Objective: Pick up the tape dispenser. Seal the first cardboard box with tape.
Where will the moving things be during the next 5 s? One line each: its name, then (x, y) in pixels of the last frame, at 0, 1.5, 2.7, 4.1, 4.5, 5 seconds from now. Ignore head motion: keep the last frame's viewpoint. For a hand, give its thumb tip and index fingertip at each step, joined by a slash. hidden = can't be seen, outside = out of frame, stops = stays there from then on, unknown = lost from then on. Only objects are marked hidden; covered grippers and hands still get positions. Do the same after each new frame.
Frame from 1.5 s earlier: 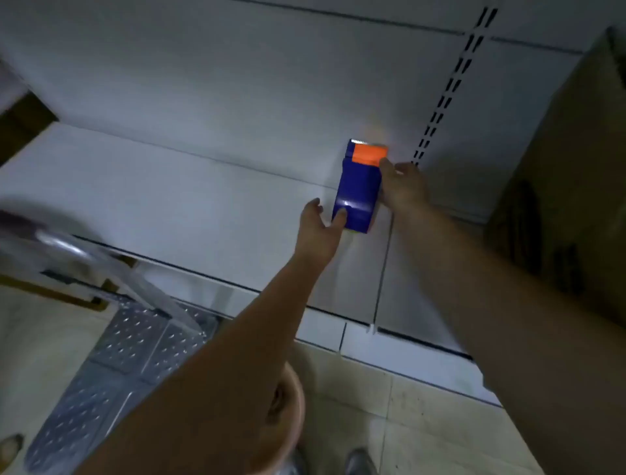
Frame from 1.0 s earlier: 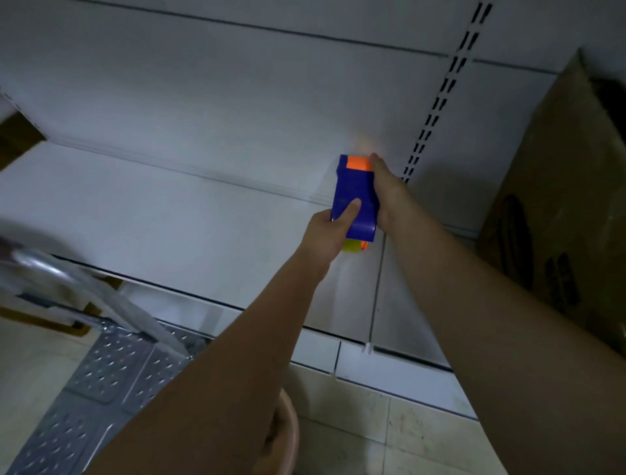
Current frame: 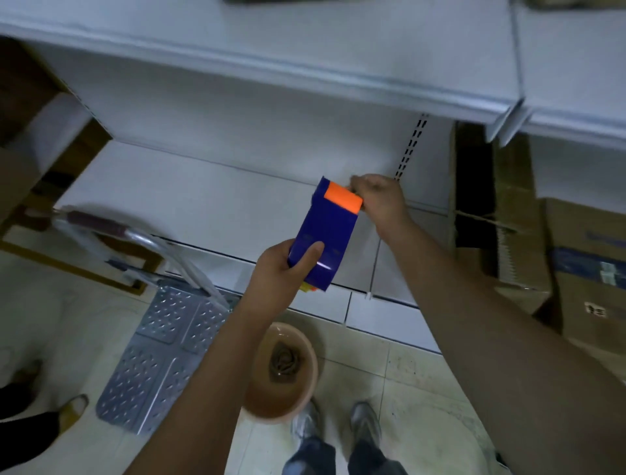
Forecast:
blue and orange tape dispenser: (326, 234) hidden hidden outside outside outside

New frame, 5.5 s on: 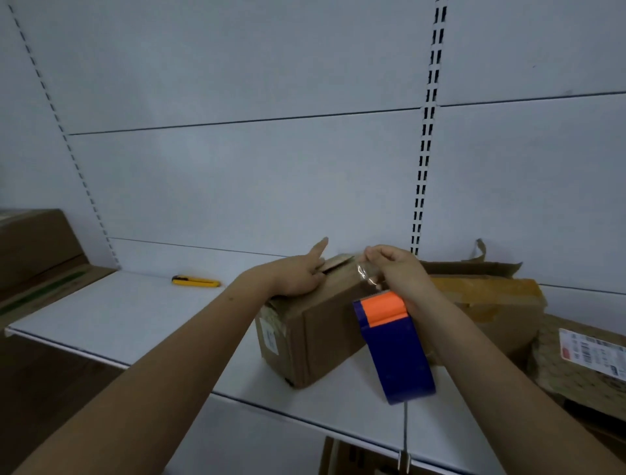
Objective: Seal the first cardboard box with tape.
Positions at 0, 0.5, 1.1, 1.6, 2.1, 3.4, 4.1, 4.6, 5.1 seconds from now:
blue and orange tape dispenser: (394, 346) (396, 354) (419, 349) (404, 274) (354, 265) (325, 283) (313, 221) (303, 227) (308, 245)
small brown cardboard box with white labels: (315, 323) (315, 329) (316, 331) (308, 332) (312, 302) stops
left hand: (324, 276)/(329, 243) (314, 311)/(337, 278) (347, 324)/(348, 274) (349, 313)/(348, 273) (306, 218)/(324, 214) (303, 233)/(306, 235) (253, 220)/(255, 220) (244, 256)/(258, 260) (236, 282)/(245, 281)
right hand: (367, 247)/(357, 259) (382, 251)/(371, 263) (411, 234)/(407, 248) (372, 147)/(368, 164) (312, 159)/(306, 180) (335, 327)/(340, 316) (339, 230)/(338, 227) (300, 200)/(308, 220) (307, 216)/(313, 228)

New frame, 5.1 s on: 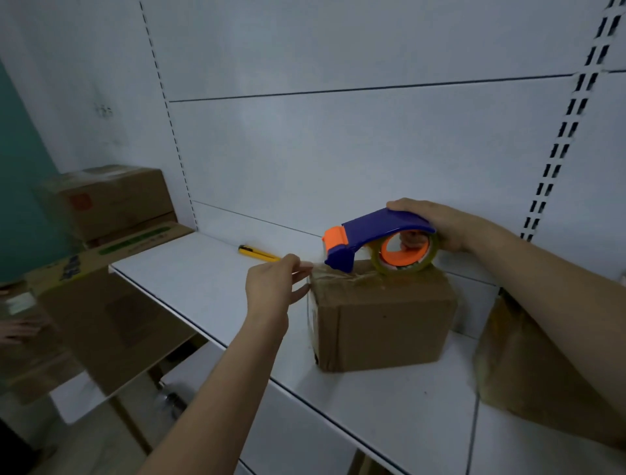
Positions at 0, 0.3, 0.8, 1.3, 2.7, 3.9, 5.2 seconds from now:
blue and orange tape dispenser: (379, 238) (374, 234) (382, 239) (386, 255) (557, 351) outside outside
small brown cardboard box with white labels: (381, 315) (381, 315) (381, 315) (381, 315) (384, 374) (397, 387) (407, 349)
left hand: (295, 265)/(304, 266) (290, 272)/(297, 271) (302, 287)/(310, 288) (328, 304)/(309, 282) (329, 349)/(358, 277) (471, 427)/(501, 322) (462, 341)/(495, 298)
right hand: (383, 205)/(388, 220) (374, 198)/(384, 213) (373, 199)/(391, 216) (384, 218)/(398, 237) (572, 303)/(625, 378) outside outside

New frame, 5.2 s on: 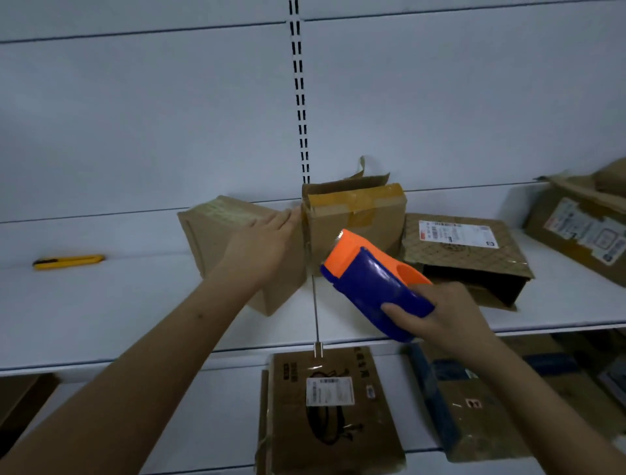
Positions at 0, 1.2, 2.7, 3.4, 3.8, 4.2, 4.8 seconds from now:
blue and orange tape dispenser: (376, 284) (389, 289) (360, 284) (364, 213) (333, 177) (330, 172) (320, 187)
left hand: (285, 236)/(295, 198) (339, 317)/(368, 280) (329, 264)/(334, 254) (251, 234)/(247, 230) (234, 241)/(235, 239) (234, 245)/(236, 242) (236, 252)/(243, 251)
right hand: (381, 301)/(396, 311) (405, 300)/(406, 284) (359, 307)/(370, 303) (368, 205)/(386, 207) (332, 161)/(339, 169) (323, 152)/(325, 169) (305, 176)/(322, 185)

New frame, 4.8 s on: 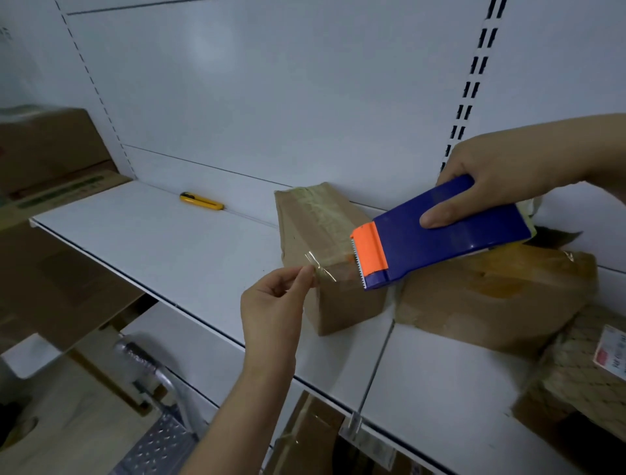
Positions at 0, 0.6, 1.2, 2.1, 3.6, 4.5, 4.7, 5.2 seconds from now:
blue and orange tape dispenser: (438, 234) (438, 228) (360, 244) (344, 249) (364, 250) (389, 248) (351, 242) (357, 248)
small brown cardboard box with white labels: (330, 257) (327, 253) (294, 251) (275, 245) (269, 243) stops
left hand: (305, 266)/(313, 269) (338, 240)/(340, 221) (271, 247)/(287, 229) (237, 228)/(262, 224) (287, 248)/(292, 213) (296, 224)/(287, 202) (296, 221)/(290, 197) (289, 240)/(286, 214)
right hand: (418, 215)/(445, 228) (415, 217)/(444, 220) (339, 232)/(388, 243) (342, 243)/(380, 257) (346, 242)/(390, 246) (367, 248)/(417, 248) (329, 234)/(378, 227) (329, 244)/(381, 239)

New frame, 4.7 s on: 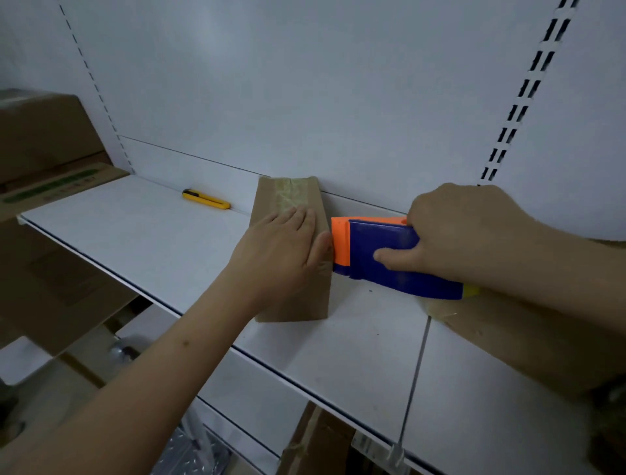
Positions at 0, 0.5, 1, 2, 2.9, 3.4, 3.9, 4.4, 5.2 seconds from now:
blue and orange tape dispenser: (396, 256) (400, 262) (340, 294) (373, 251) (450, 233) (572, 229) (517, 296) (520, 339) (521, 381)
small brown cardboard box with white labels: (291, 249) (288, 252) (266, 243) (274, 244) (327, 265) (349, 281) (345, 289) (361, 288) (379, 281)
left hand: (326, 228)/(316, 201) (324, 252)/(312, 219) (290, 227)/(271, 234) (299, 253)/(291, 206) (339, 265)/(345, 212) (299, 303)/(355, 197) (318, 267)/(387, 234) (420, 301)/(410, 268) (449, 426)/(518, 354)
right hand: (371, 246)/(427, 239) (368, 257)/(427, 252) (320, 302)/(367, 304) (351, 245)/(403, 247) (449, 268)/(495, 249) (577, 244)/(621, 273) (515, 302)/(531, 326) (514, 355)/(522, 378) (521, 408)/(552, 388)

